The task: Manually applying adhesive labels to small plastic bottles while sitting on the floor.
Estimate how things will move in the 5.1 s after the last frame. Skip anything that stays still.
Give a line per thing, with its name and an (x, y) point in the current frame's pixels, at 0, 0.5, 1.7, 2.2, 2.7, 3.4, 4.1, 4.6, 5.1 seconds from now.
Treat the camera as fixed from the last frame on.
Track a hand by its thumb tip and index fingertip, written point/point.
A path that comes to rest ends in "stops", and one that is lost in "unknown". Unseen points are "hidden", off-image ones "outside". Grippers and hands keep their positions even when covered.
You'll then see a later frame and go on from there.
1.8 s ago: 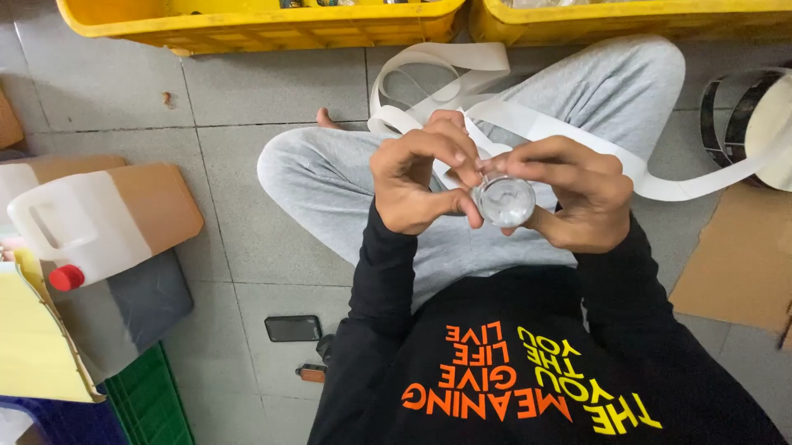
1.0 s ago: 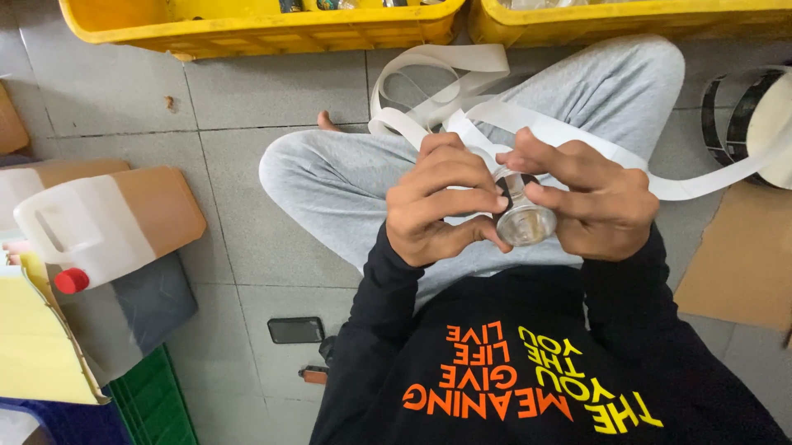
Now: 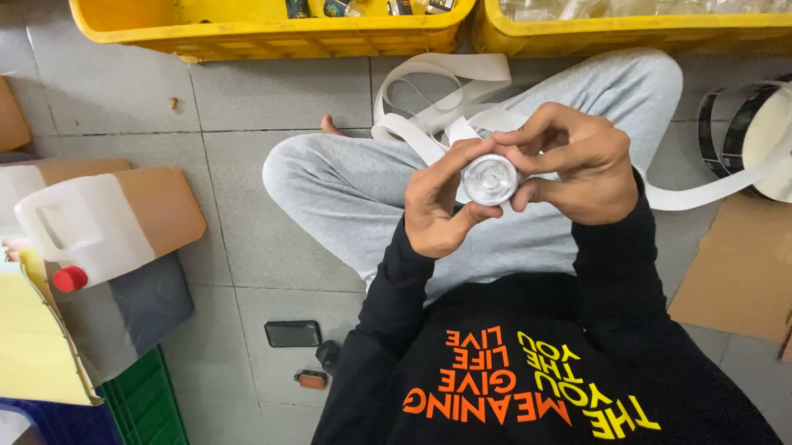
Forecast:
white backing strip with black labels: (485, 120) (485, 120) (506, 150) (490, 154) (484, 173) (509, 180) (513, 190) stops
left hand: (504, 215)/(493, 145) (481, 193)/(486, 115) (517, 208)/(508, 130) (472, 162)/(464, 145) (438, 194)/(421, 169) (502, 200)/(483, 163) (504, 202)/(502, 176) (505, 206)/(504, 178) (503, 208)/(504, 182)
right hand: (511, 212)/(512, 167) (521, 174)/(529, 132) (536, 133)/(529, 127) (554, 154)/(545, 140) (582, 178)/(634, 95) (504, 203)/(531, 174) (514, 211)/(519, 194) (518, 215)/(519, 200) (520, 214)/(517, 204)

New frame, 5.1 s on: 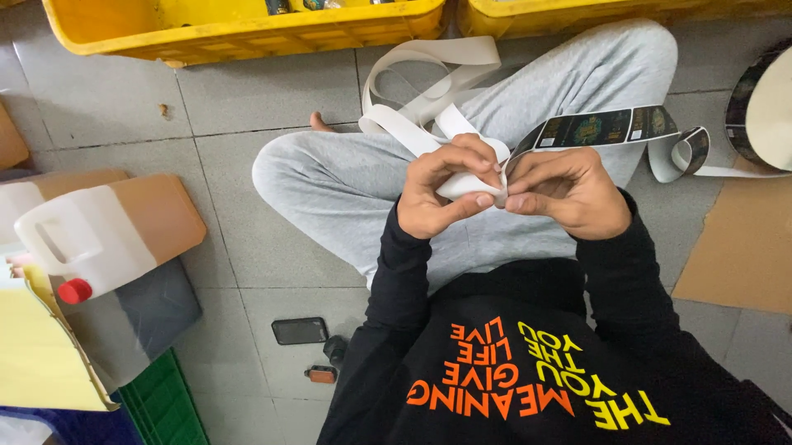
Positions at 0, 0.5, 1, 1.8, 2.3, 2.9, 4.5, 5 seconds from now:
white backing strip with black labels: (500, 183) (500, 185) (500, 183) (499, 182) (492, 181) (469, 154) (480, 134) (480, 134)
black adhesive label: hidden hidden hidden hidden (515, 175) (544, 171) (499, 199) (467, 196)
left hand: (492, 200)/(490, 172) (492, 198)/(492, 171) (495, 195)/(496, 166) (491, 192)/(493, 161) (485, 186)/(487, 153) (423, 151)/(420, 115) (513, 231)/(511, 193) (475, 218)/(477, 183)
right hand: (511, 203)/(507, 194) (508, 215)/(509, 194) (509, 197)/(507, 194) (509, 186)/(507, 196) (517, 184)/(511, 194) (586, 186)/(591, 184) (569, 154)/(564, 158) unknown

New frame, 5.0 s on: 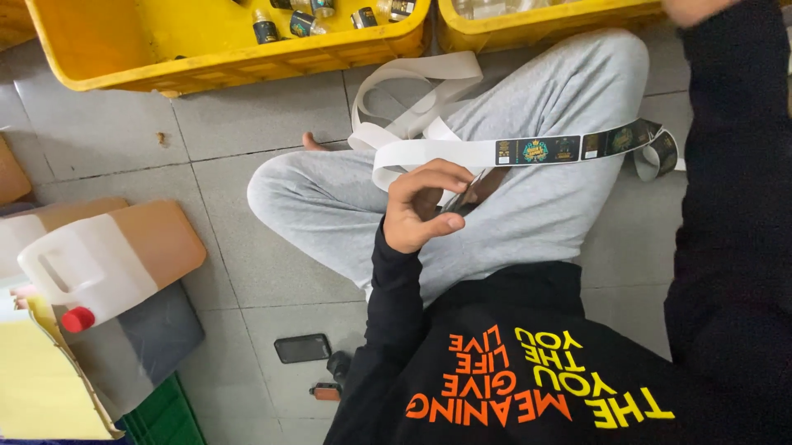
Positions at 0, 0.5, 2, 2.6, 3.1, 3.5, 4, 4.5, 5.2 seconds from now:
small clear plastic bottle: hidden hidden (544, 144) (547, 146) (546, 158) (545, 158) (541, 159) stops
black adhesive label: (455, 203) (452, 198) (476, 191) (495, 178) (498, 175) (498, 175) (499, 174) (501, 173) (507, 174)
left hand: (465, 223)/(465, 190) (464, 222)/(462, 186) (498, 216)/(476, 188) (516, 201)/(502, 173) (517, 195)/(507, 171) (517, 196)/(509, 170) (517, 194)/(511, 169) (519, 193)/(512, 168) (518, 198)/(504, 161)

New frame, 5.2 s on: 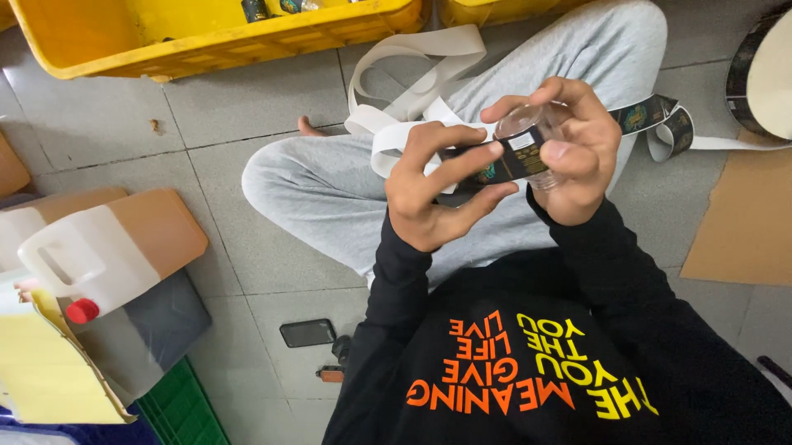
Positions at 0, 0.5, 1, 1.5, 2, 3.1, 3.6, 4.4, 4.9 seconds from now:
small clear plastic bottle: (532, 146) (537, 147) (499, 150) (491, 158) (496, 146) (495, 159) (501, 178) (501, 144) (499, 152)
black adhesive label: (500, 162) (503, 161) (478, 164) (458, 172) (471, 167) (469, 155) (488, 159) (490, 151) (479, 156)
left hand: (512, 187)/(495, 149) (467, 169)/(447, 136) (454, 161)/(420, 140) (460, 170)/(423, 150) (474, 170)/(432, 150) (484, 182)/(467, 157) (491, 194)/(477, 166) (502, 174)/(468, 121) (506, 181)/(477, 120)
right hand: (551, 157)/(536, 94) (559, 153)/(528, 96) (530, 152)/(514, 115) (518, 155)/(523, 129) (500, 191)/(500, 114) (512, 173)/(518, 138) (512, 177)/(512, 155) (514, 157)/(538, 102) (502, 181)/(518, 127)

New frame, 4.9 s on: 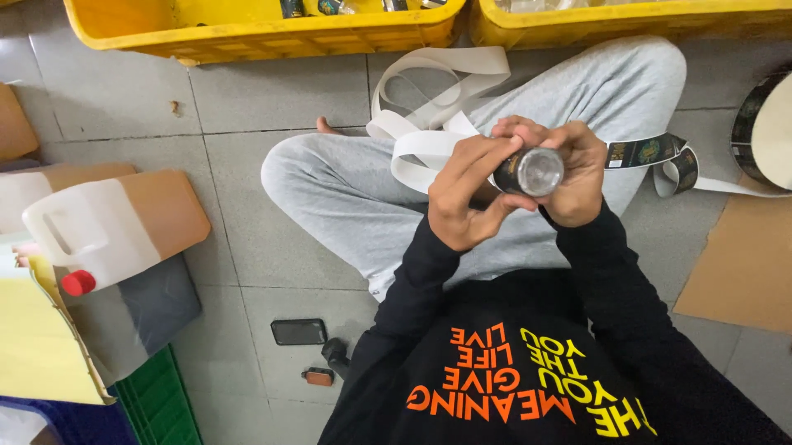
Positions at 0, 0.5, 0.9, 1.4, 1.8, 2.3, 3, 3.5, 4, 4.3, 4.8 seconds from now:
small clear plastic bottle: (528, 172) (498, 147) (348, 2) hidden hidden hidden hidden hidden hidden hidden hidden
white backing strip with black labels: (439, 143) (439, 143) (499, 161) (509, 163) (519, 165) (521, 183) (535, 209) (532, 221) stops
left hand: (536, 200)/(515, 138) (486, 172)/(487, 117) (418, 16)/outside (514, 157)/(505, 119) (516, 174)/(508, 162) (509, 181)/(518, 172) (522, 210)/(531, 206) (525, 220)/(535, 214) stops
right hand: (526, 200)/(545, 150) (649, 107)/(680, 108) (588, 161)/(611, 142) (545, 166)/(568, 134) (547, 157)/(556, 143) (530, 200)/(559, 174) (533, 218)/(539, 205) (539, 229)/(541, 217) (534, 224)/(539, 213) (535, 222)/(536, 212) (539, 226)/(534, 218)

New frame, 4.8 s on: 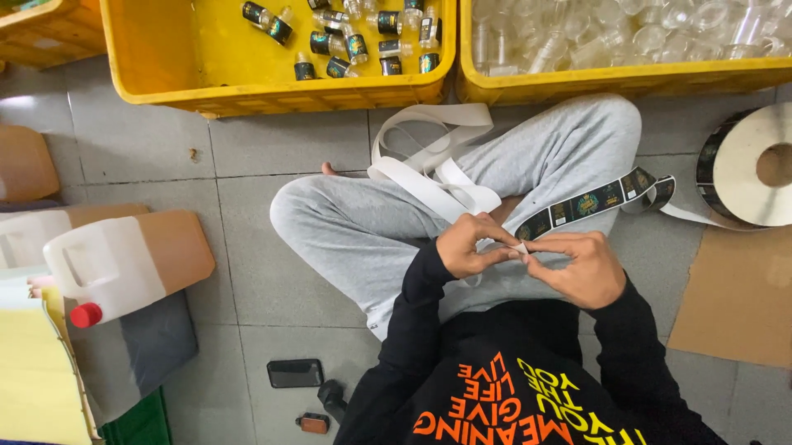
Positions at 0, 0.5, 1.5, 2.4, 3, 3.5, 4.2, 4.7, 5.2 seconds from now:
small clear plastic bottle: hidden hidden hidden hidden hidden hidden hidden (546, 33) (529, 191)
white backing strip with black labels: (520, 246) (518, 248) (492, 204) (507, 197) stops
black adhesive label: hidden hidden (581, 149) (515, 236) (501, 238) (486, 244) (442, 227) (433, 218) (442, 233)
left hand: (513, 253)/(518, 246) (505, 251)/(511, 243) (451, 202)/(439, 181) (522, 285)/(512, 213) (500, 259)/(506, 224) (483, 255)/(490, 240) (443, 233)/(457, 216) (437, 228)/(446, 207) (426, 260)/(436, 233)
right hand: (528, 259)/(523, 251) (530, 255)/(527, 249) (624, 189)/(631, 178) (547, 235)/(543, 229) (534, 229)/(527, 224) (539, 251)/(528, 207) (538, 23)/(551, 18) (527, 53)/(568, 11) (545, 172)/(549, 124)

